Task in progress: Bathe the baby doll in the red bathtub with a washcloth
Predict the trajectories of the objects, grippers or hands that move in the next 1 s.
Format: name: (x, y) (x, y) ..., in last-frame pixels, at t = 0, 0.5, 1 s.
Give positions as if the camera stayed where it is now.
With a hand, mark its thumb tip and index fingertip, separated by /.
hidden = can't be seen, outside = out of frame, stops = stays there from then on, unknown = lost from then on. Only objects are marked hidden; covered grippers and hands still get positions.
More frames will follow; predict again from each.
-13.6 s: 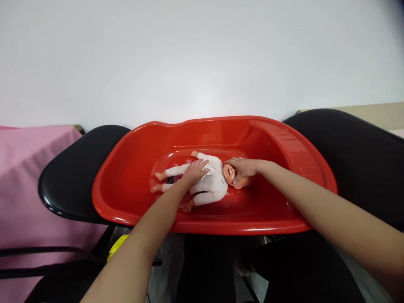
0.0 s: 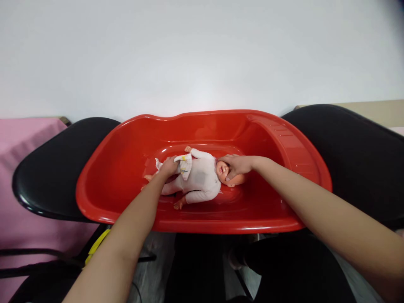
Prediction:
white washcloth: (182, 166) (196, 174) (213, 183)

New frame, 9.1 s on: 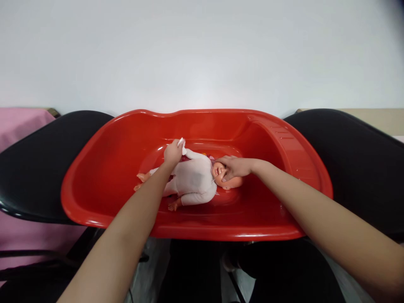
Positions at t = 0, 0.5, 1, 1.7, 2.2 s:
white washcloth: (180, 146) (195, 156) (194, 153) (180, 144) (192, 157)
left hand: (183, 141)/(183, 146) (213, 166)/(216, 164) (200, 158)/(202, 154) (183, 141)/(183, 146) (214, 164)/(214, 166)

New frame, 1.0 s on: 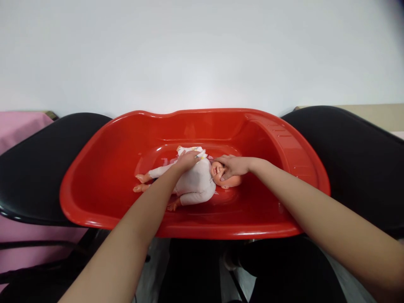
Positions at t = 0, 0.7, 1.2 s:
white washcloth: (193, 153) (178, 144) (190, 157)
left hand: (199, 157)/(200, 154) (182, 141)/(181, 146) (212, 164)/(213, 165)

